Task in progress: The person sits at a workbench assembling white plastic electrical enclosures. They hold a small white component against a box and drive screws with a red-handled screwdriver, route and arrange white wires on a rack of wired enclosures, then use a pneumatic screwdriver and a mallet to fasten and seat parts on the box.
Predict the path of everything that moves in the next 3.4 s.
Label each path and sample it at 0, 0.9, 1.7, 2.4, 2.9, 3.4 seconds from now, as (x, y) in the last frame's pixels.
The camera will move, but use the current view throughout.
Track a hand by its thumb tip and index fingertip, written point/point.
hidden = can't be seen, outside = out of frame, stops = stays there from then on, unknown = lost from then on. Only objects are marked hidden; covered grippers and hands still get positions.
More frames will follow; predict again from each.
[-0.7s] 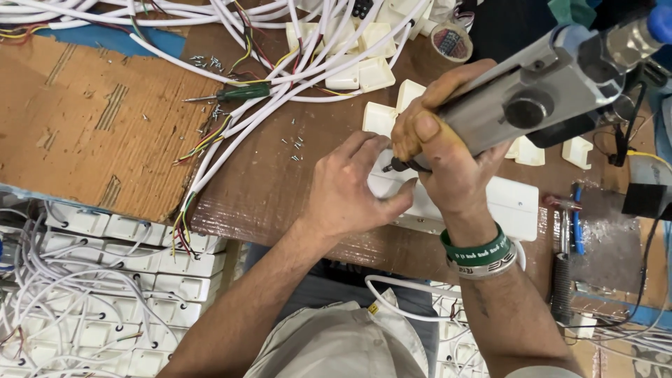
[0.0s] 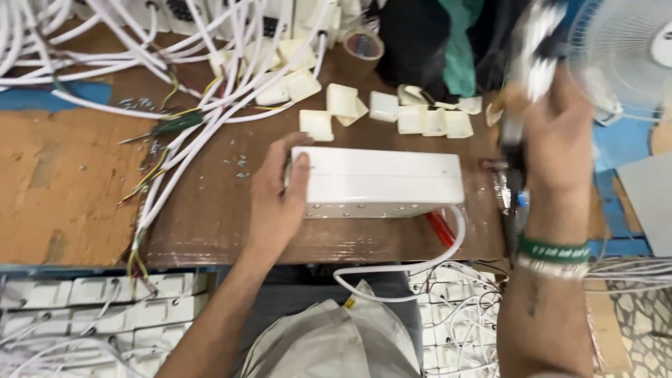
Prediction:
white plastic enclosure box with cable: (376, 181) (373, 247) (365, 184) (368, 182) (381, 180) (380, 177)
silver pneumatic screwdriver with blue coiled hose: (528, 94) (495, 208) stops
left hand: (302, 164)/(306, 138) (314, 251)/(294, 226) (310, 223)/(282, 149) (327, 190)/(282, 142) (374, 178)/(345, 149) (307, 144)/(329, 134)
right hand: (509, 95)/(519, 75) (442, 238)/(434, 238) (400, 222)/(447, 183) (429, 226)/(445, 210) (483, 183)/(452, 154) (466, 179)/(442, 159)

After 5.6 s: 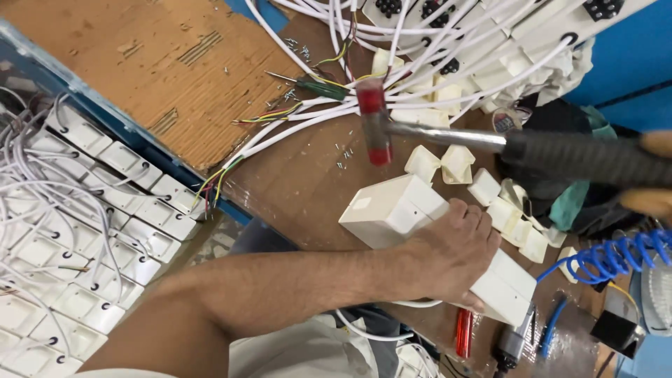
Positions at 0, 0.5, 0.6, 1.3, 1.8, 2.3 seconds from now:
red-headed mallet with black grip: hidden hidden hidden (508, 166) (520, 176) outside
left hand: (472, 308)/(473, 241) (482, 307)/(467, 238) (484, 307)/(472, 238) (481, 306)/(470, 235) (487, 301)/(466, 234) (480, 303)/(458, 232)

